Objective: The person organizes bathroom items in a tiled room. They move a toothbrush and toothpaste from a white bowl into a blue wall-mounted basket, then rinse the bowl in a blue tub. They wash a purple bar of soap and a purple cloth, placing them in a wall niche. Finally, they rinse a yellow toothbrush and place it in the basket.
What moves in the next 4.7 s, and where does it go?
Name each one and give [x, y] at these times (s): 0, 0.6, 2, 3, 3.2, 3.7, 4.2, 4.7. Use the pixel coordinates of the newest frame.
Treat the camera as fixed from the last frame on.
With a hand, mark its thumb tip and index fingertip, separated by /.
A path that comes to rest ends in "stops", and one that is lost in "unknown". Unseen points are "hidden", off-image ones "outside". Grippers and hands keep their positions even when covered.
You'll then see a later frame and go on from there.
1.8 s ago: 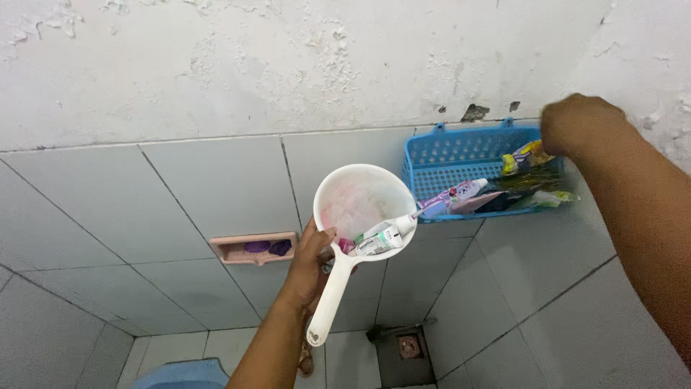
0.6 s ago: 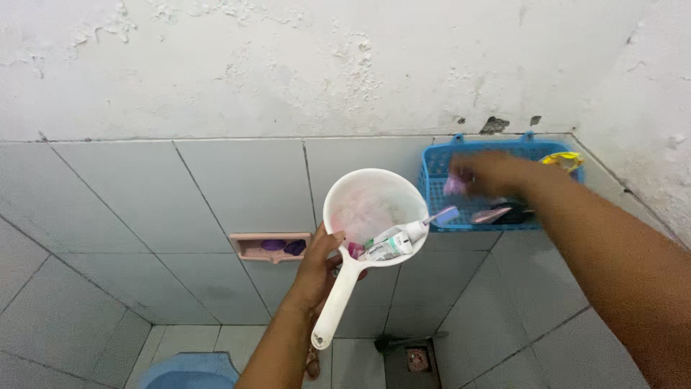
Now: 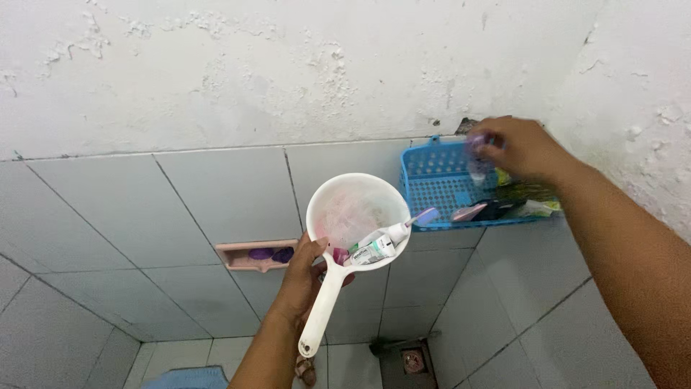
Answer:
white plastic water dipper: [357, 221] [349, 227] [370, 174] [355, 182] [355, 182] [356, 183] [361, 183] [367, 176]
pink and purple toothpaste tube: [476, 158] [423, 177] [413, 211] stops
green and white toothpaste tube: [385, 234] [385, 234] [377, 208] [415, 189] [414, 197] stops
crumpled yellow packet: [503, 175] [503, 175] [503, 175] [503, 175] [503, 175] [482, 171] [480, 175] [478, 178]
pale pink tube: [469, 213] [469, 213] [469, 213] [469, 213] [469, 213] [469, 213] [469, 213] [421, 223]
left hand: [325, 240]/[321, 223] [314, 246]/[313, 224] [343, 192]/[337, 174] [322, 203]/[325, 193] [322, 204]/[322, 193] [321, 206]/[322, 190] [324, 203]/[330, 189] [328, 197]/[334, 183]
right hand: [478, 151]/[474, 141] [424, 164]/[427, 150] [398, 194]/[392, 190] [435, 204]/[439, 199] [450, 201]/[434, 185] [426, 172]/[425, 170] [443, 179]/[436, 170] [431, 229]/[422, 210]

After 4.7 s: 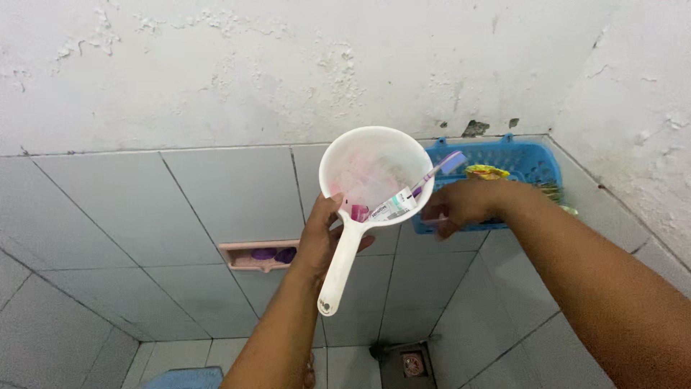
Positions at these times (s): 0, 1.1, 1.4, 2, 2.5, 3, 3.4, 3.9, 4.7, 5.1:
white plastic water dipper: [376, 176] [376, 175] [376, 175] [375, 172] [375, 175] [375, 174] [369, 176] [371, 179] [372, 188] [376, 200]
small white tube: [393, 205] [393, 205] [393, 205] [393, 205] [393, 205] [400, 205] [461, 156] [436, 203] stops
purple toothbrush with blue cap: [425, 180] [425, 180] [425, 180] [425, 180] [425, 180] [425, 180] [425, 180] [425, 180] [444, 165] [455, 179]
pale pink tube: [436, 220] [494, 207] [507, 204] [495, 208] [482, 212] stops
left hand: [337, 196]/[341, 183] [338, 196]/[340, 182] [338, 197]/[342, 182] [338, 194]/[341, 180] [347, 196]/[335, 176] [352, 197]/[334, 179] [342, 202]/[331, 179] [342, 209]/[333, 183] [350, 218]/[336, 187] [346, 227]/[341, 195]
right hand: [438, 231]/[429, 212] [447, 219]/[423, 204] [439, 210]/[433, 202] [434, 176]/[430, 176] [448, 145]/[441, 136] [423, 189]/[422, 184] [471, 167]/[474, 170] [452, 199]/[450, 186] [457, 124]/[461, 111] [453, 155]/[468, 125]

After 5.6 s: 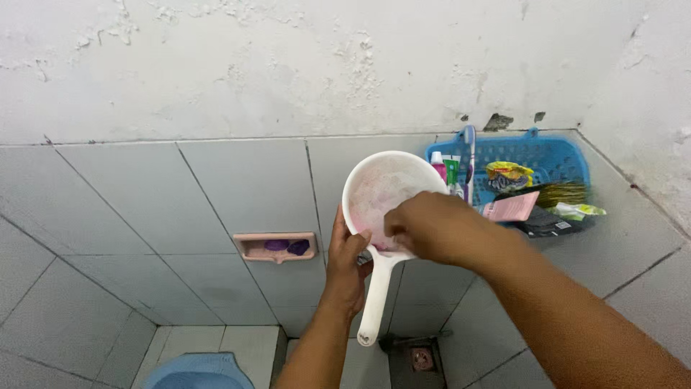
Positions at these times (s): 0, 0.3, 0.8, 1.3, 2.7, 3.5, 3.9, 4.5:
white plastic water dipper: [391, 199] [393, 204] [389, 205] [395, 206] [237, 259] outside outside outside
pink and white mesh bath sponge: [379, 202] [379, 202] [379, 202] [379, 202] [306, 287] outside outside outside
left hand: [367, 236]/[351, 201] [366, 239]/[348, 205] [364, 230]/[345, 209] [364, 235]/[358, 204] [246, 312]/[204, 304] outside outside outside
right hand: [400, 240]/[393, 235] [392, 256]/[388, 249] [417, 222]/[420, 220] [520, 192]/[515, 195] [301, 297]/[303, 285] outside outside outside

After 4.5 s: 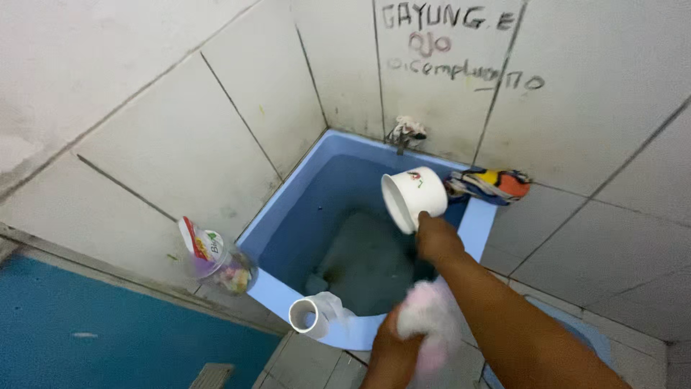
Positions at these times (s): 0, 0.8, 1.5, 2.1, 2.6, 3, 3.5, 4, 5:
white plastic water dipper: [415, 199] [506, 249] outside outside hidden outside outside outside [503, 371]
pink and white mesh bath sponge: [429, 320] [459, 336] outside hidden hidden hidden outside outside outside
left hand: [420, 316]/[406, 285] [452, 344]/[440, 315] outside outside outside outside outside outside outside
right hand: [420, 236]/[424, 226] [506, 317]/[525, 311] outside outside unknown

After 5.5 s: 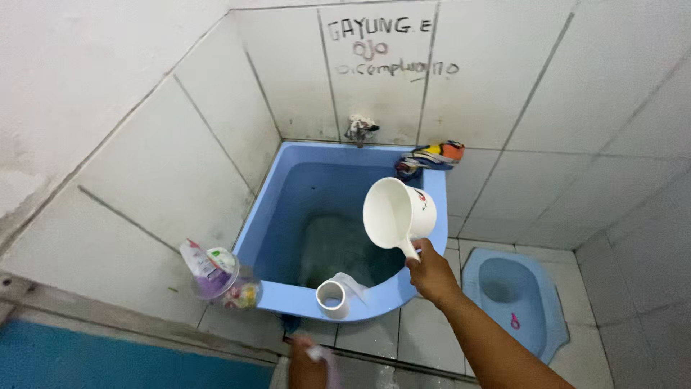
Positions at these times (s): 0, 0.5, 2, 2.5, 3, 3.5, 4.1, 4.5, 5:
white plastic water dipper: [397, 214] [392, 216] [383, 219] [378, 231] [490, 224] [579, 277] [454, 242] [349, 224] [320, 235]
pink and white mesh bath sponge: [324, 364] [310, 274] [304, 296] stops
left hand: [328, 341]/[311, 328] [320, 281]/[298, 265] [268, 309]/[232, 290] [268, 294]/[238, 259] [307, 290]/[297, 259] [255, 250]/[248, 234] [223, 237]/[219, 238] [209, 233]/[211, 220] [210, 296]/[209, 289]
right hand: [409, 262]/[413, 252] [407, 257]/[412, 246] [399, 252]/[399, 243] [396, 254]/[397, 261] [497, 282]/[501, 285] [585, 342]/[594, 353] [482, 297]/[488, 316] [386, 269]/[391, 284] [355, 278]/[363, 291]

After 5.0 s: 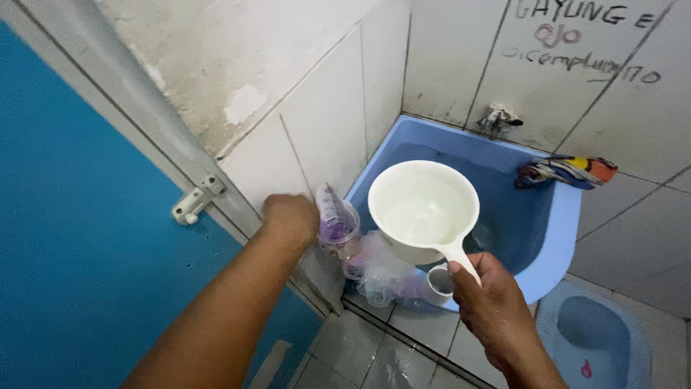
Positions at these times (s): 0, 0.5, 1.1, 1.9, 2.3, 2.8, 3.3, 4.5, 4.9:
white plastic water dipper: [423, 207] [450, 207] outside outside outside outside outside outside outside
left hand: [302, 232]/[301, 226] [285, 221]/[295, 202] [634, 294]/[635, 276] outside outside outside outside outside outside
right hand: [451, 259]/[451, 274] [474, 265]/[474, 279] outside outside outside outside outside outside outside

